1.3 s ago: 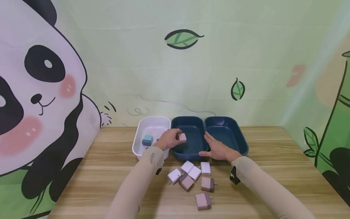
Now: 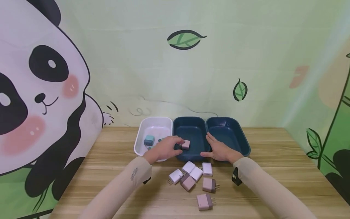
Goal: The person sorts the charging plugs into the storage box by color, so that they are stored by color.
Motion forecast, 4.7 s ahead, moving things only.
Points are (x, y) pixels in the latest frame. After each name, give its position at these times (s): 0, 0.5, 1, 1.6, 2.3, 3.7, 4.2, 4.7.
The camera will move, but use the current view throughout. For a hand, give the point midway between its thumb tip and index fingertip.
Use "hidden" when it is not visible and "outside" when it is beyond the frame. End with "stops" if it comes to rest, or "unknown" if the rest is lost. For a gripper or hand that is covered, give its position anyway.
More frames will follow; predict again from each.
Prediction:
pink charging plug: (188, 182) (188, 182) (188, 182) (188, 183) (189, 186) (185, 157) (184, 147) (185, 144)
left hand: (181, 144) (186, 157) (187, 173) (187, 178) (187, 181) (185, 154) (184, 146) (183, 142)

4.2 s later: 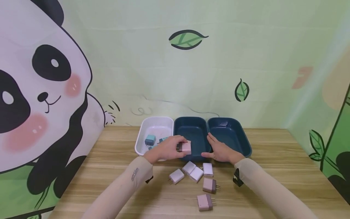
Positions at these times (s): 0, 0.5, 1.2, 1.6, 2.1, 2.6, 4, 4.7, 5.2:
left hand: (184, 146) (184, 142) (186, 141) (186, 142) (186, 143) (186, 144) (191, 163) (199, 187) (201, 194)

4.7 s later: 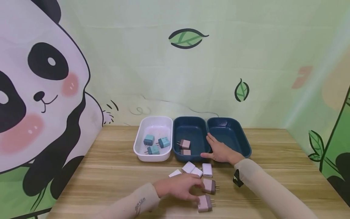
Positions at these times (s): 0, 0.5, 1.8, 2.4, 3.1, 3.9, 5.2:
pink charging plug: (205, 203) (205, 203) (203, 205) (199, 192) (189, 162) (185, 150) (190, 141)
left hand: (198, 188) (201, 195) (201, 198) (198, 187) (189, 159) (184, 146) (188, 138)

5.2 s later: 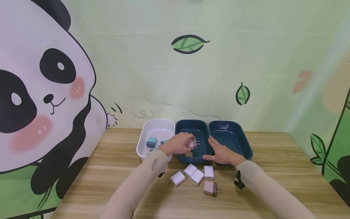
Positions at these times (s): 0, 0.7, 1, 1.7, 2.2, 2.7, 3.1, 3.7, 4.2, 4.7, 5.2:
pink charging plug: (191, 144) (194, 146) (197, 146) (196, 150) stops
left hand: (190, 141) (193, 142) (196, 143) (195, 141) (194, 141) (191, 149) (196, 162) (206, 180) (206, 183) stops

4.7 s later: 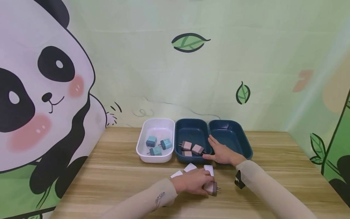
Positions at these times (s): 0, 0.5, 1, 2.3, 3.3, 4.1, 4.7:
pink charging plug: (211, 189) (211, 190) (210, 194) (189, 166) (185, 144) (187, 138) (185, 137)
left hand: (206, 183) (207, 184) (206, 187) (187, 162) (184, 141) (186, 135) (184, 134)

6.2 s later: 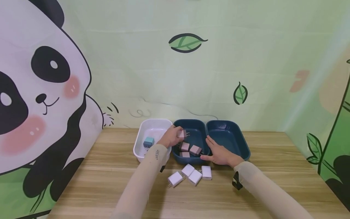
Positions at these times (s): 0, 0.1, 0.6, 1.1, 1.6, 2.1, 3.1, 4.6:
left hand: (181, 132) (181, 132) (180, 130) (178, 133) (180, 144) (182, 161) (178, 173) (180, 170)

